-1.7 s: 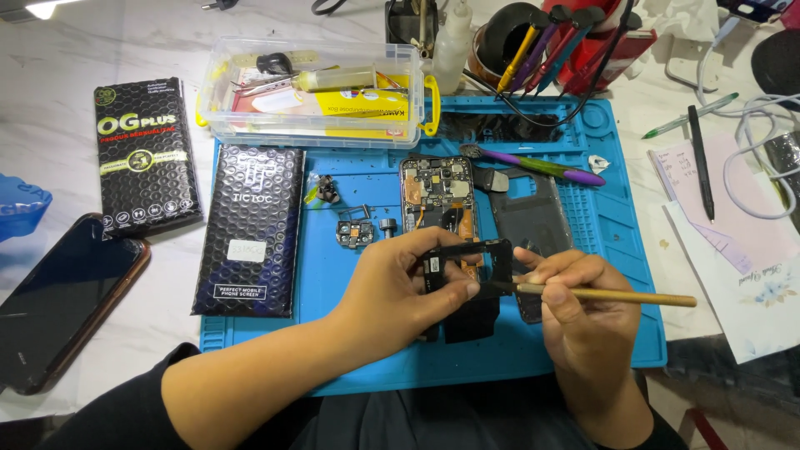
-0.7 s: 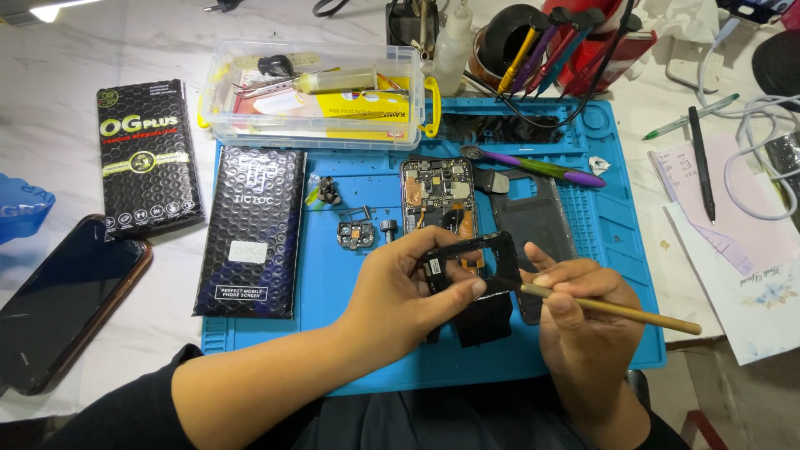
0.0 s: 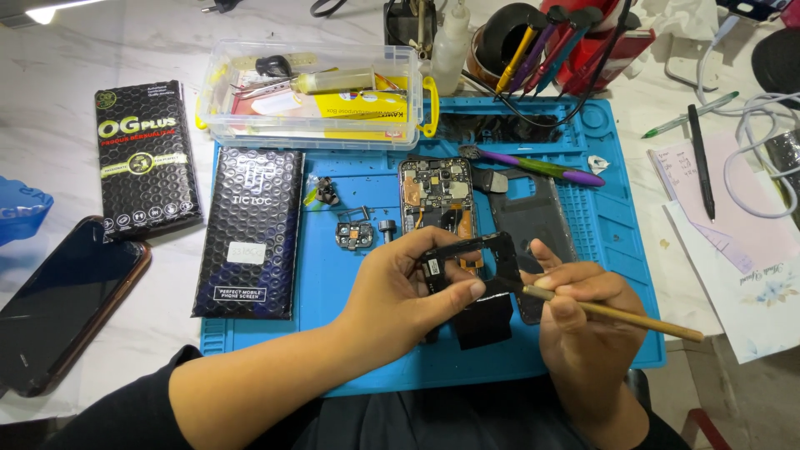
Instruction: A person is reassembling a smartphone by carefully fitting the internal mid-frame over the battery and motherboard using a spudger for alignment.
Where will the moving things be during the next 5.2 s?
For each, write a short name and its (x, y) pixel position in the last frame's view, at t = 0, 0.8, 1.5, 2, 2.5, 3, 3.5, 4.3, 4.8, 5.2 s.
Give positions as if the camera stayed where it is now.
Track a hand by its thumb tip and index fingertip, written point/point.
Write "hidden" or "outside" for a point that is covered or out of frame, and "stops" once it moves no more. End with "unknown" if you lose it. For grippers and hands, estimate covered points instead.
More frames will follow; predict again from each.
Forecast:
black plastic phone mid-frame: (472, 269) (466, 268) (470, 269) (464, 266) (463, 267) (468, 278) (462, 283) (464, 300) (463, 295) (453, 272)
gold-handled precision knife: (602, 310) (596, 310) (602, 305) (598, 330) (601, 328) (625, 315) (604, 320) (608, 316) (611, 331) (613, 317)
left hand: (480, 284)/(471, 262) (475, 280)/(469, 262) (477, 285)/(469, 268) (471, 279)/(469, 255) (473, 280)/(470, 258) (475, 293)/(469, 266) (467, 286)/(476, 276) (471, 273)/(467, 290) (467, 270)/(467, 289) (467, 279)/(453, 259)
right hand: (557, 294)/(561, 296) (547, 290)/(553, 293) (562, 294)/(567, 297) (546, 305)/(556, 303) (550, 303)/(558, 303) (578, 294)/(586, 292) (553, 310)/(555, 306) (563, 298)/(566, 299) (568, 309)/(576, 305) (569, 301)/(584, 293)

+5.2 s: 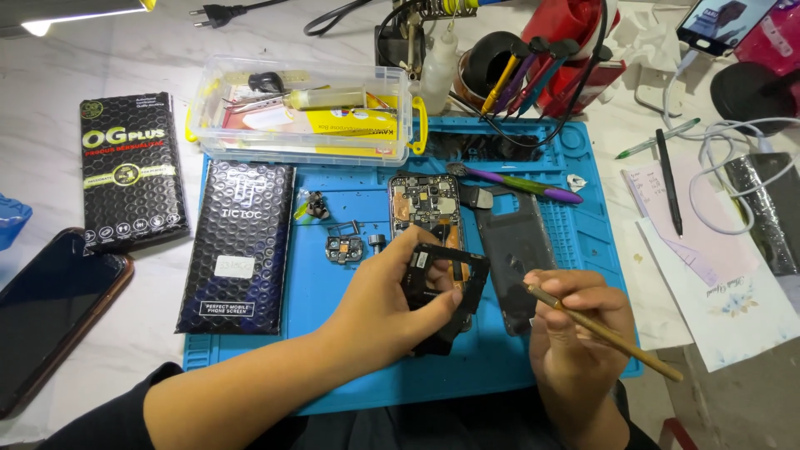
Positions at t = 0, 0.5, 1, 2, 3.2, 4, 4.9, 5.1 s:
black plastic phone mid-frame: (444, 285) (453, 291) (446, 298) (426, 287) (429, 290) (428, 291) (426, 285) (423, 279)
gold-handled precision knife: (595, 328) (589, 324) (582, 319) (565, 336) (555, 315) (550, 308) (551, 309) (552, 325)
left hand: (457, 292)/(444, 272) (471, 325)/(463, 266) (438, 319)/(466, 268) (449, 280)/(451, 261) (453, 284)/(458, 268) (453, 283)/(455, 268) (452, 278)/(456, 272) (448, 269)/(452, 262)
right hand: (554, 313)/(567, 305) (553, 323)/(552, 309) (539, 315)/(543, 305) (516, 332)/(522, 320) (512, 316)/(512, 311) (511, 310)/(511, 310) (507, 315)/(507, 312) (504, 322)/(502, 320)

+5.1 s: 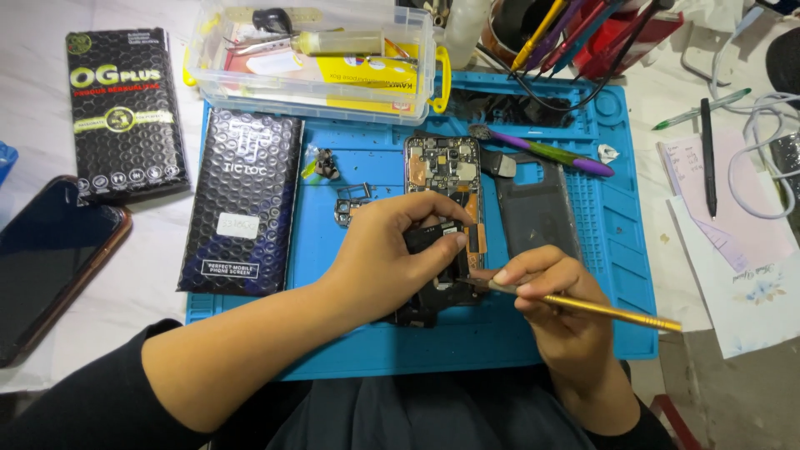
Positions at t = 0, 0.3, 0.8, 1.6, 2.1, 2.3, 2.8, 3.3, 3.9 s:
black plastic phone mid-frame: (436, 247) (436, 247) (437, 250) (444, 258) (445, 266) (448, 267) (446, 261) (447, 258) (450, 270)
gold-handled precision knife: (575, 304) (581, 314) (580, 307) (589, 291) (580, 283) (577, 278) (582, 282) stops
left hand: (463, 239)/(469, 231) (465, 233)/(470, 226) (470, 237)/(473, 228) (476, 251)/(479, 235) (476, 260)/(480, 240) (478, 264)/(482, 244) (477, 257)/(482, 239) (477, 250)/(481, 237) (475, 265)/(481, 248)
right hand: (521, 298)/(520, 296) (529, 299)/(524, 298) (537, 298)/(538, 300) (542, 292)/(543, 284) (540, 289)/(540, 283) (537, 285)/(536, 284) (545, 289)/(540, 284) (545, 290)/(541, 279) (532, 292)/(532, 285)

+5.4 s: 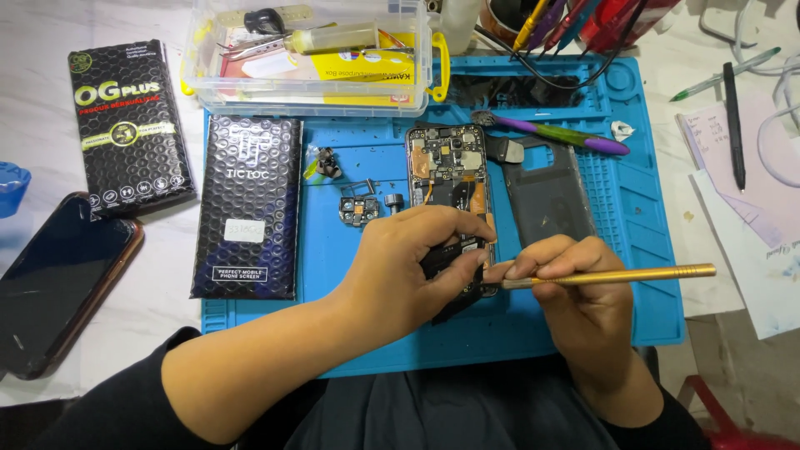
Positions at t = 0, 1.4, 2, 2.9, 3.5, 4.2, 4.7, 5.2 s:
black plastic phone mid-frame: (452, 264) (451, 258) (444, 251) (443, 248) (441, 247) (439, 246) (484, 245) (523, 257)
gold-handled precision knife: (598, 278) (598, 280) (611, 285) (607, 284) (606, 317) (632, 289) (628, 343) (611, 358)
left hand: (482, 253)/(486, 238) (476, 252)/(484, 235) (474, 241)/(479, 228) (473, 237)/(477, 225) (471, 234)/(476, 225) (472, 232)/(473, 218) (480, 246)/(433, 247) (492, 258)/(481, 252)
right hand: (544, 281)/(541, 272) (543, 283)/(546, 278) (564, 288)/(563, 274) (551, 286)/(557, 276) (537, 307)/(551, 290) (584, 287)/(592, 273) (571, 308)/(595, 303) (554, 319)/(575, 331)

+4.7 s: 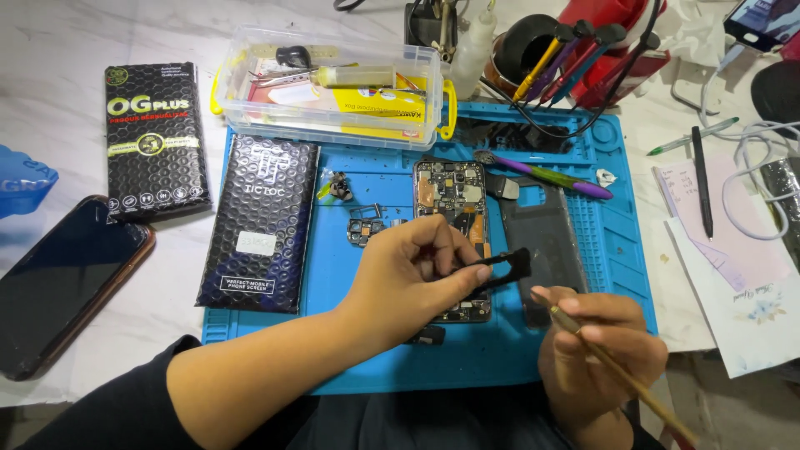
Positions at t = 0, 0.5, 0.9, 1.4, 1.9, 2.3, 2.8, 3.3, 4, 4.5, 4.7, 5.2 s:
black plastic phone mid-frame: (490, 274) (523, 287) (523, 300) (521, 301) (521, 301) (525, 304) (523, 304) (520, 305) (525, 310) stops
gold-handled precision knife: (616, 369) (601, 382) (604, 370) (599, 368) (602, 370) (601, 374) (583, 377) (562, 380) (577, 382) (574, 381) stops
left hand: (485, 274)/(444, 272) (494, 286)/(484, 281) (498, 299)/(490, 276) (501, 301)/(488, 284) (503, 308)/(487, 293) (502, 305)/(487, 291) (501, 303)/(485, 291) (499, 302)/(483, 291) (503, 309)/(487, 297) stops
right hand: (565, 335)/(587, 331) (550, 345)/(569, 356) (553, 330)/(575, 334) (547, 329)/(569, 337) (546, 325)/(567, 336) (546, 334)/(570, 341) (539, 337)/(562, 349) (527, 340)/(547, 358) (535, 348)/(557, 361) stops

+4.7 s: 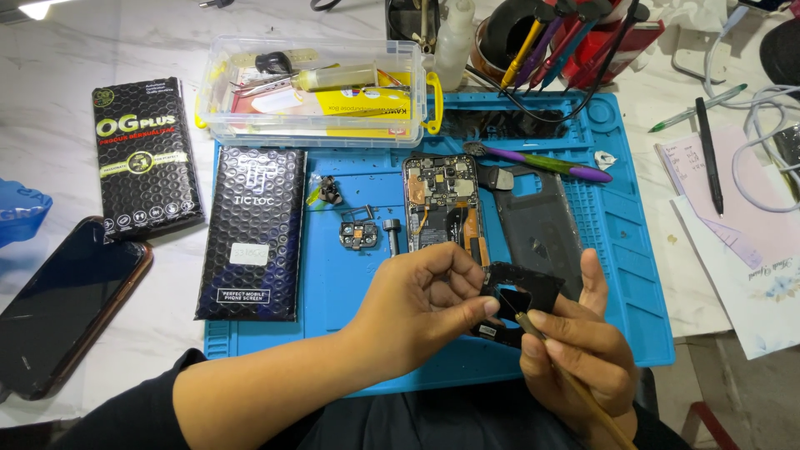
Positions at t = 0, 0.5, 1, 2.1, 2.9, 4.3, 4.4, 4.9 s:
left hand: (497, 305)/(479, 295) (497, 305)/(478, 294) (497, 305)/(478, 294) (497, 306)/(478, 295) (497, 307)/(477, 296) (496, 304)/(474, 294) (496, 304)/(474, 294) (495, 306)/(483, 273)

